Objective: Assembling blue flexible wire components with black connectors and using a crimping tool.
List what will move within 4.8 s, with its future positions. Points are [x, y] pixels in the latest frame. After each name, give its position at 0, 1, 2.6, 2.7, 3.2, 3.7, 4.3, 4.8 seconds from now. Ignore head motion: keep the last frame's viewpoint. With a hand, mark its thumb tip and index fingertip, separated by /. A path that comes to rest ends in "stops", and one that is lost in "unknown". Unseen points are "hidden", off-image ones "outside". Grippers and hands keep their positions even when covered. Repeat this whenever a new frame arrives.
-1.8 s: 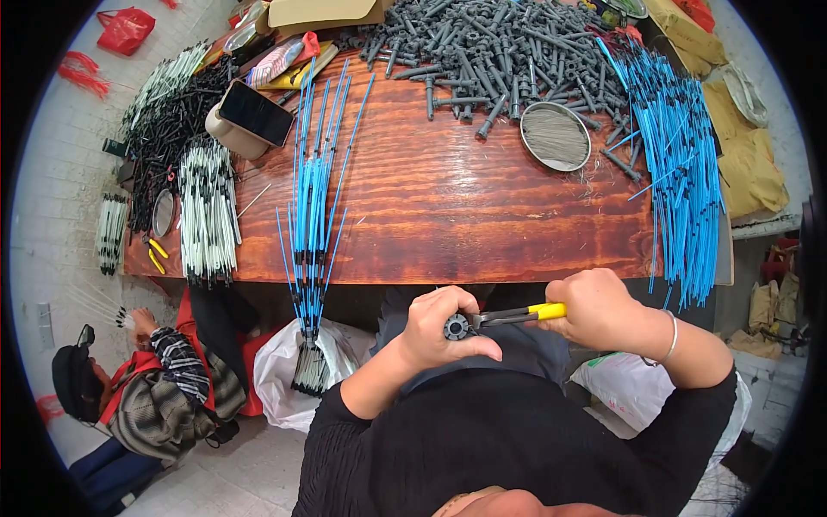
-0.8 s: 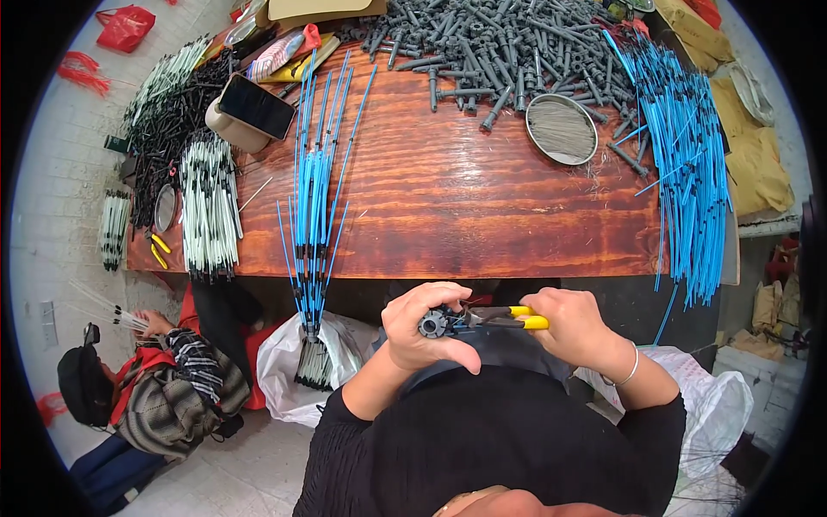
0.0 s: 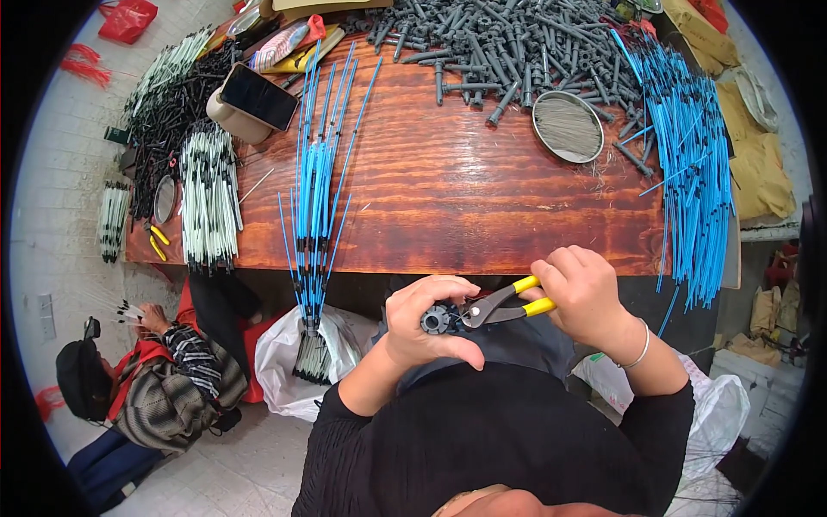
yellow-handled crimping pliers: [509, 304] [516, 303] [518, 345] [518, 328] [519, 329] [527, 351] [529, 311] [528, 313]
blue rib assembly with gray hub: [439, 319] [435, 317] [440, 321] [438, 317] [446, 314] [458, 323] stops
left hand: [483, 362]/[464, 286] [466, 317]/[465, 295] [476, 364]/[471, 305] [479, 364]/[473, 305] [485, 341]/[478, 306] [490, 354]/[488, 314] [507, 338]/[481, 304] [499, 341]/[477, 305]
right hand: [534, 293]/[541, 267] [534, 297]/[543, 274] [534, 377]/[539, 357] [538, 383]/[541, 351] [539, 373]/[535, 347] [553, 386]/[534, 371] [560, 325]/[554, 295] [536, 334]/[554, 327]

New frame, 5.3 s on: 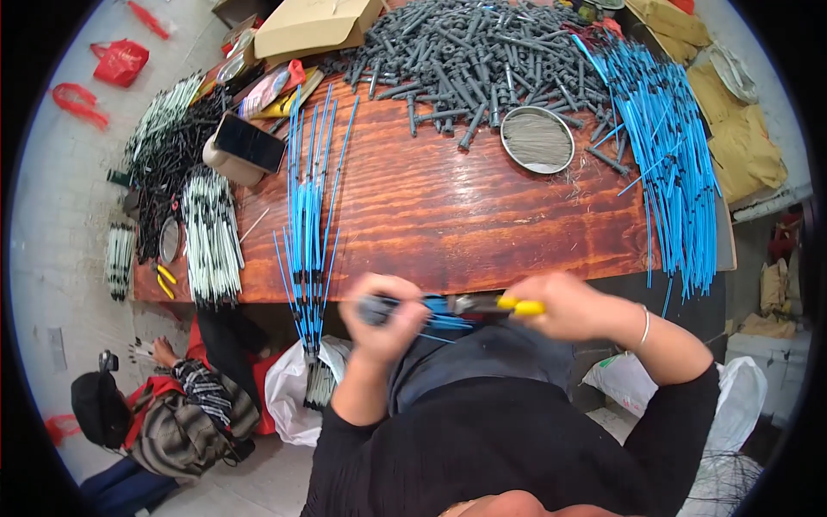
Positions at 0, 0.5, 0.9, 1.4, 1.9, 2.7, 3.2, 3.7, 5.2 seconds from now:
yellow-handled crimping pliers: [501, 305] [591, 219] [584, 216] stops
blue rib assembly with gray hub: [416, 314] [465, 328] [552, 300] [469, 315] [435, 329] [442, 330] [451, 327] [469, 332] [474, 342]
left hand: [424, 308]/[398, 290] [256, 311]/[269, 313] [406, 290]/[423, 291] [451, 346]/[448, 308] [441, 346]/[430, 327] [454, 351]/[452, 326] [451, 335]/[443, 310] [465, 335]/[467, 327] [464, 335]/[472, 315]
right hand: [516, 313]/[521, 297] [554, 254]/[558, 214] [517, 349]/[506, 312] [468, 345]/[473, 325] [452, 349]/[444, 332] [470, 367]/[455, 319] [460, 335]/[465, 327] [485, 339]/[485, 330] [502, 341]/[495, 330]

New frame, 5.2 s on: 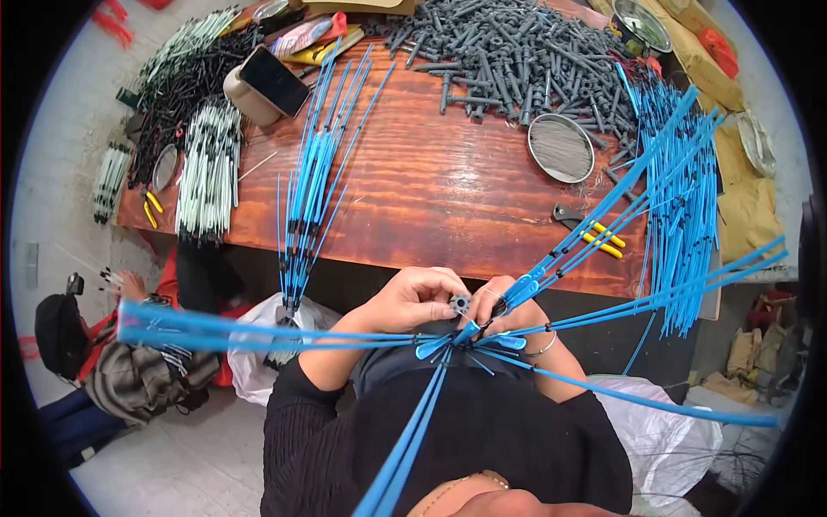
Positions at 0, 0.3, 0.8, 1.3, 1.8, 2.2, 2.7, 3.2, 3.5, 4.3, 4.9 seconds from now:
blue rib assembly with gray hub: [463, 330] [463, 338] [469, 333] [472, 337] [476, 333] [475, 333] [470, 309] [440, 278] [413, 294] [420, 299] [425, 303]
left hand: [455, 320]/[467, 301] [453, 333]/[469, 307] [463, 326]/[477, 297] [457, 339]/[479, 314] [472, 348]/[479, 319] [460, 350]/[475, 322] [456, 318]/[478, 250] [415, 294]/[382, 256] [416, 309]/[399, 276] [422, 314]/[407, 282] [427, 319]/[417, 295]
right hand: [490, 334]/[484, 322] [484, 342]/[480, 329] [488, 343]/[483, 330] [482, 347]/[479, 332] [474, 340]/[481, 325] [473, 340]/[478, 325] [463, 329]/[455, 312] [428, 300]/[431, 281] [408, 313]/[413, 295] [422, 323]/[426, 313] [431, 307]/[432, 303]

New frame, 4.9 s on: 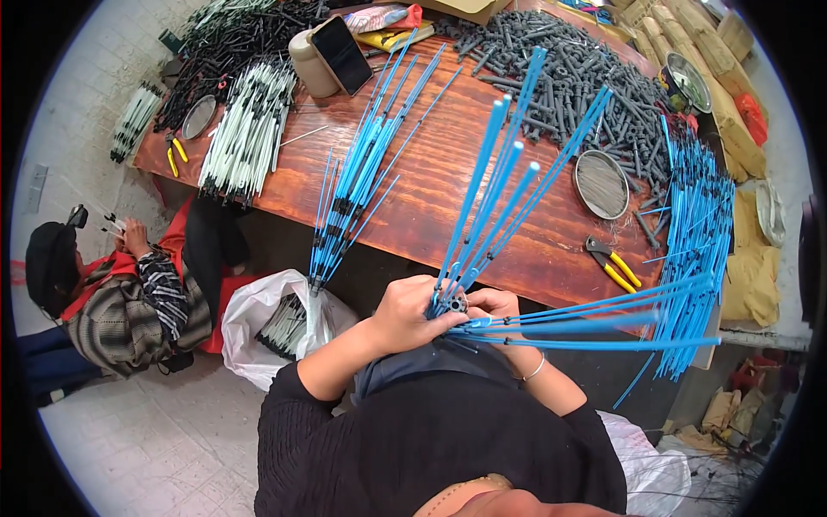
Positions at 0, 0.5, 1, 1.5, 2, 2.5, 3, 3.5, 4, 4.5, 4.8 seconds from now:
yellow-handled crimping pliers: [612, 264] [612, 264] [612, 264] [612, 264] [612, 264] [612, 264] [562, 303] [488, 329] [490, 353] [495, 353] [498, 353]
blue rib assembly with gray hub: [460, 305] [464, 307] [455, 307] [451, 308] [453, 307] [424, 297] [429, 309] [431, 314] [434, 312] [437, 313] [442, 311]
left hand: [463, 321]/[459, 296] [463, 326]/[467, 295] [451, 321]/[444, 299] [462, 318]/[447, 304] [462, 314]/[451, 303] [442, 306]/[433, 300] [454, 337]/[449, 316] [457, 353]/[454, 316] [456, 348]/[454, 312] [460, 347]/[458, 316] [462, 346]/[460, 318]
right hand: [461, 310]/[462, 307] [466, 312]/[464, 311] [458, 311]/[459, 311] [466, 311]/[460, 295] [470, 315]/[471, 302] [562, 286]/[562, 271] [568, 323]/[564, 308] [503, 345]/[498, 328] [489, 366]/[494, 343] [494, 384]/[486, 377] [497, 375]/[491, 378]

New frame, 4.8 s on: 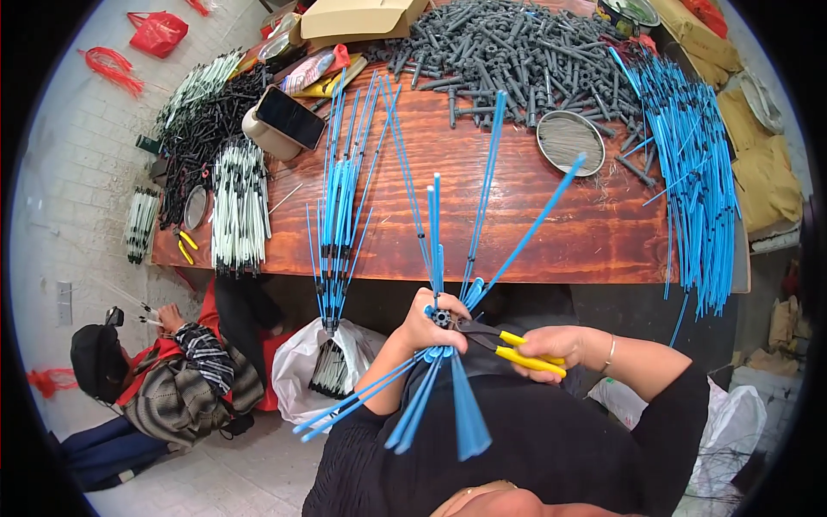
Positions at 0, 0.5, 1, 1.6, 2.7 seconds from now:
yellow-handled crimping pliers: [507, 345] [505, 344] [500, 320] [509, 307] [564, 238]
blue rib assembly with gray hub: [443, 319] [444, 320] [451, 317] [461, 309] [338, 195]
left hand: [470, 347]/[463, 321] [473, 346]/[459, 320] [481, 343]/[458, 312] [488, 320]/[466, 301] [345, 166]/[316, 148]
right hand: [513, 366]/[513, 370] [517, 358]/[513, 339] [526, 330]/[514, 304] [527, 314]/[541, 304] [638, 490]/[599, 489]

